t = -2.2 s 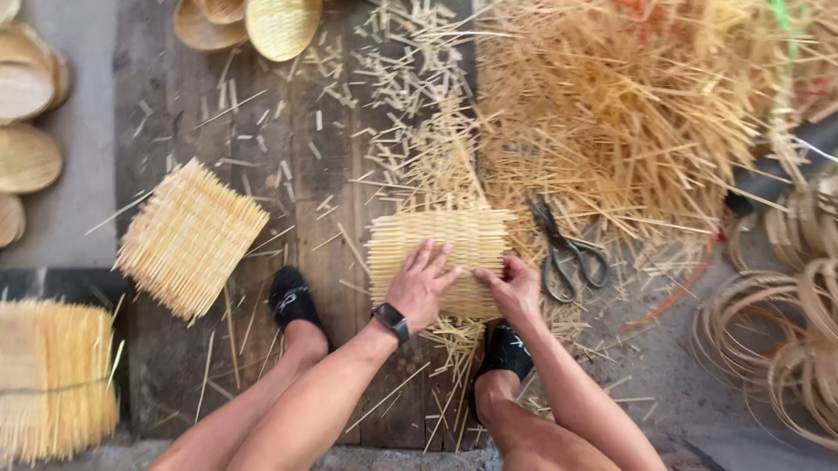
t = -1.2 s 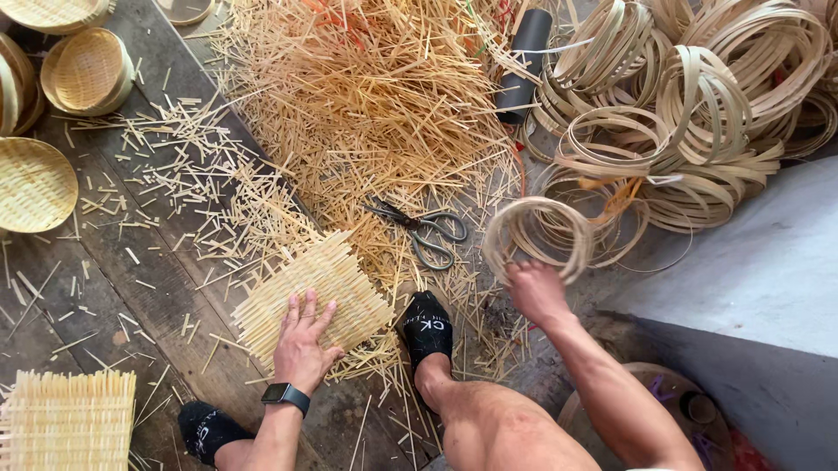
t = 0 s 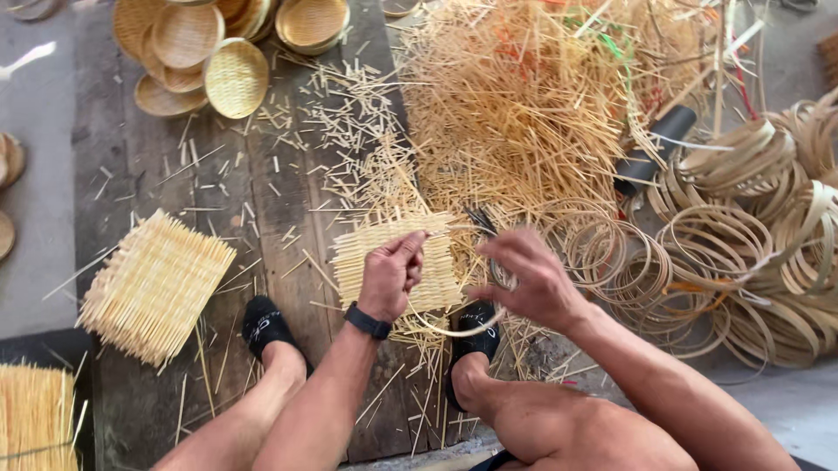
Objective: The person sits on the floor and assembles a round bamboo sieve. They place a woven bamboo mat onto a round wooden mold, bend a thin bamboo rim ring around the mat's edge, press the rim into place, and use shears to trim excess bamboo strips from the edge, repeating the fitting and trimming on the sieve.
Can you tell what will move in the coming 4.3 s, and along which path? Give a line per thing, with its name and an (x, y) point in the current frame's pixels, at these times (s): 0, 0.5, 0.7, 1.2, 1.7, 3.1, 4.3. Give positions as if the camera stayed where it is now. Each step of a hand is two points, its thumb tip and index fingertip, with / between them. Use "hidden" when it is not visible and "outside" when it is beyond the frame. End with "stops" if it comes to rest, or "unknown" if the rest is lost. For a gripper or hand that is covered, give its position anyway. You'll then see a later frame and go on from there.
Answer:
woven bamboo mat: (393, 266) (393, 266) (393, 266) (393, 266) (393, 266) (393, 266) (406, 46)
thin bamboo rim ring: (458, 280) hidden hidden hidden hidden (380, 195) (411, 65)
left hand: (418, 237)/(427, 236) outside unknown

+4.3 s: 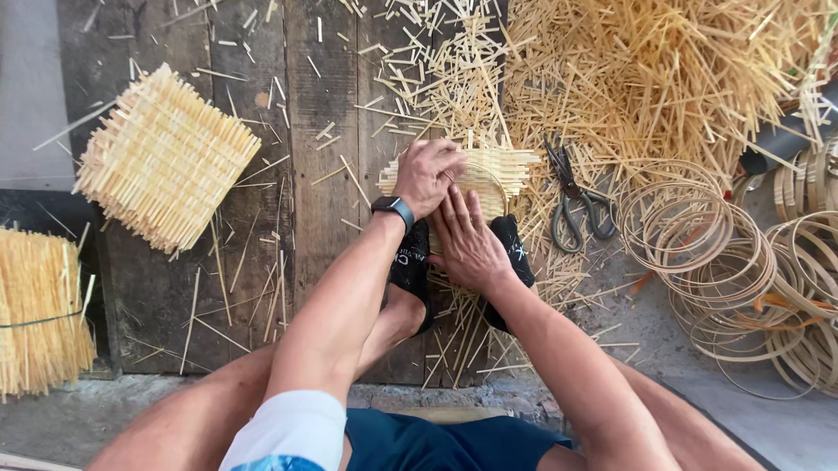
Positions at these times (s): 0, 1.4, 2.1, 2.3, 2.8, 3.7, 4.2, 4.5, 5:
woven bamboo mat: (471, 190) (437, 200) (426, 208) (424, 206) (458, 205) (433, 199) (431, 193) (426, 191) (424, 184)
thin bamboo rim ring: (471, 199) (437, 203) (427, 205) (424, 208) hidden hidden hidden hidden hidden
metal shears: (574, 196) (574, 196) (574, 196) (574, 196) (574, 196) (516, 224) (502, 206) stops
round wooden mold: hidden hidden hidden hidden (456, 177) (433, 195) (432, 191) (428, 194) (422, 188)
left hand: (466, 168)/(465, 157) (436, 156)/(424, 167) (395, 176)/(395, 185) (396, 170)/(386, 159) (442, 205)/(453, 208) (439, 222)/(435, 169) (450, 214)/(429, 171) (438, 219)/(434, 174) (445, 210)/(416, 166)
right hand: (426, 260)/(433, 202) (448, 152)/(451, 183) (393, 162)/(406, 166) (433, 134)/(429, 143) (576, 234)/(584, 236) (502, 233)/(527, 229) (502, 206)/(521, 202) (508, 202)/(517, 197) (498, 203)/(520, 195)

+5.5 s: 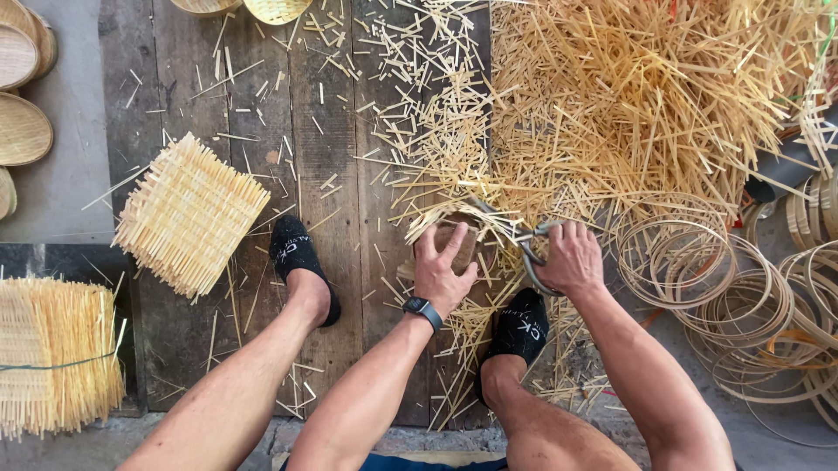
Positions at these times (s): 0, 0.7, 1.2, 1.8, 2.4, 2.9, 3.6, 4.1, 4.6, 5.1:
woven bamboo mat: (454, 229) (452, 232) (449, 246) (447, 247) (445, 248) (449, 253) (471, 236) (484, 239) (477, 277) (474, 278)
metal shears: (524, 238) (527, 244) (526, 242) (510, 239) (522, 232) (525, 237) (563, 210) stops
round wooden mold: (452, 245) (453, 245) (450, 246) (448, 247) (448, 248) (451, 255) (465, 273) (481, 270) hidden hidden
left hand: (476, 268)/(470, 223) (467, 272)/(447, 224) (462, 275)/(453, 225) (473, 267)/(443, 220) (452, 278)/(461, 233) (448, 282)/(471, 246) (466, 245)/(462, 228) (475, 264)/(477, 248) (453, 220)/(459, 248) (455, 217)/(459, 235)
right hand: (531, 255)/(558, 235) (542, 254)/(556, 240) (532, 252)/(559, 241) (516, 256)/(543, 235) (533, 248)/(551, 241) (541, 251)/(553, 253) (487, 251)/(484, 234) (521, 239)/(513, 225) (507, 243)/(507, 237) (499, 220)/(498, 239)

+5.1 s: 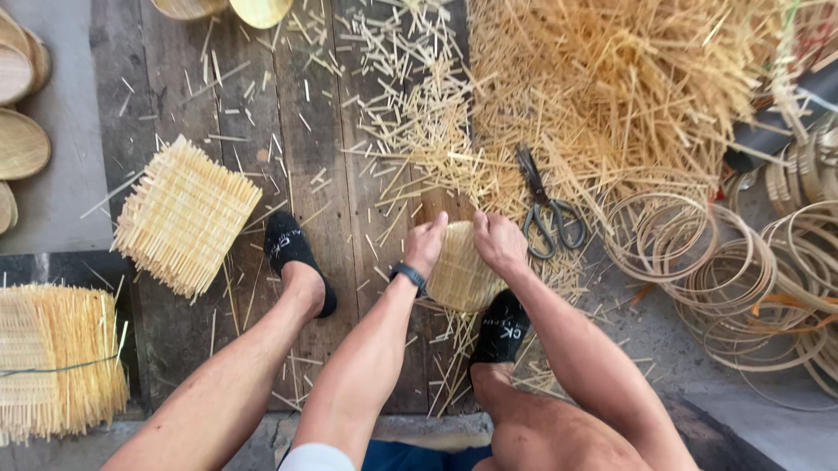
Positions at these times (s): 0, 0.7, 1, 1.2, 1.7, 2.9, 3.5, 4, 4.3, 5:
woven bamboo mat: (462, 267) (462, 258) (464, 249) (464, 258) (457, 250) (420, 247) outside stops
round wooden mold: hidden hidden hidden hidden hidden (455, 254) (496, 235) (445, 221) (434, 219) (434, 219)
woven bamboo mat: hidden hidden hidden hidden hidden hidden hidden hidden (175, 188) (188, 145)
left hand: (441, 209)/(447, 227) (424, 212)/(433, 240) (449, 215)/(434, 206) (472, 233)/(455, 206) (452, 216)/(417, 205) (391, 215)/(389, 228) outside/(338, 8) (413, 199)/(413, 201) (247, 211)/(208, 177) (214, 168)/(212, 163)
right hand: (483, 209)/(484, 229) (481, 202)/(480, 229) (466, 239)/(486, 220) (462, 253)/(487, 231) (457, 248)/(484, 217) (472, 260)/(464, 235) (515, 239)/(505, 222) (467, 227)/(465, 228) (481, 239)/(475, 247) (483, 235)/(472, 239)

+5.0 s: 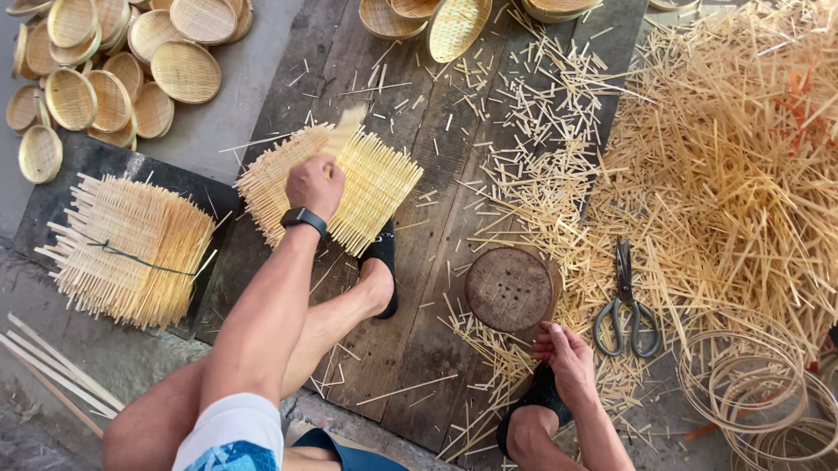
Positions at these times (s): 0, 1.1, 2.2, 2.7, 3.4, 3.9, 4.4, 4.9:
woven bamboo mat: (340, 137) (512, 297) (538, 291) stops
thin bamboo rim ring: hidden hidden outside outside (716, 393) (675, 467) (648, 376) (589, 314)
left hand: (339, 163)/(339, 157) (458, 285)/(453, 276) (435, 242)/(411, 220) (630, 335)/(653, 299) (698, 329)/(713, 330) (652, 262)/(642, 339) (612, 243)/(621, 295) (571, 232)/(551, 255)
right hand: (556, 324)/(541, 323) (538, 311)/(554, 303) outside outside (789, 414)/(825, 364) (664, 387)/(684, 373) (671, 290)/(683, 275) (690, 278)/(692, 322)

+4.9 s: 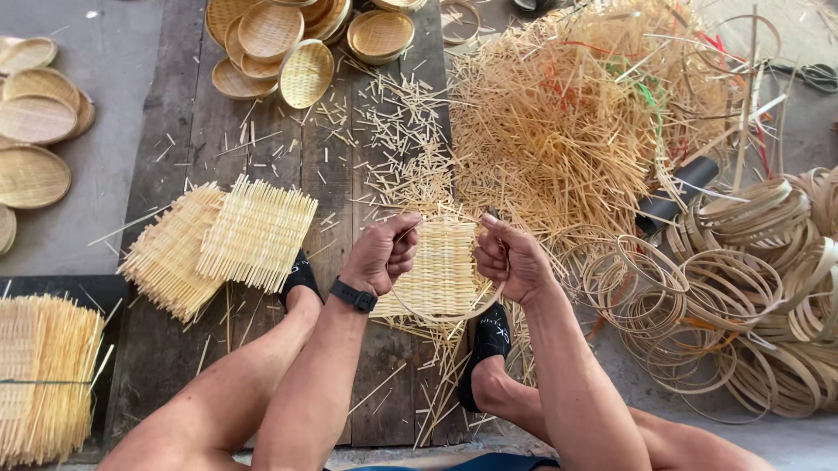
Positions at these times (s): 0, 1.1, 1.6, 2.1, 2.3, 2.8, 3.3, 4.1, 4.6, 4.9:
woven bamboo mat: (432, 268) (432, 268) (432, 268) (432, 268) (432, 268) (413, 255) (403, 266) (432, 251) (427, 270) (415, 262)
thin bamboo rim ring: (445, 268) (417, 273) (411, 283) (412, 283) (414, 286) (418, 280) (409, 286) hidden hidden hidden
left hand: (412, 216)/(405, 236) (383, 270)/(378, 265) (379, 278)/(374, 272) (378, 278)/(373, 272) (380, 281)/(375, 276) (409, 253)/(411, 244) (403, 247)/(405, 249) (412, 290)/(413, 277) (425, 302)/(402, 262) (429, 295)/(418, 251)
right hand: (492, 219)/(506, 247) (452, 265)/(456, 258) (447, 277)/(451, 270) (447, 275)/(452, 269) (448, 278)/(452, 273) (395, 325)/(389, 276) (406, 273)/(404, 254) (553, 261)/(561, 272) (494, 287)/(512, 268) (479, 289)/(483, 281)

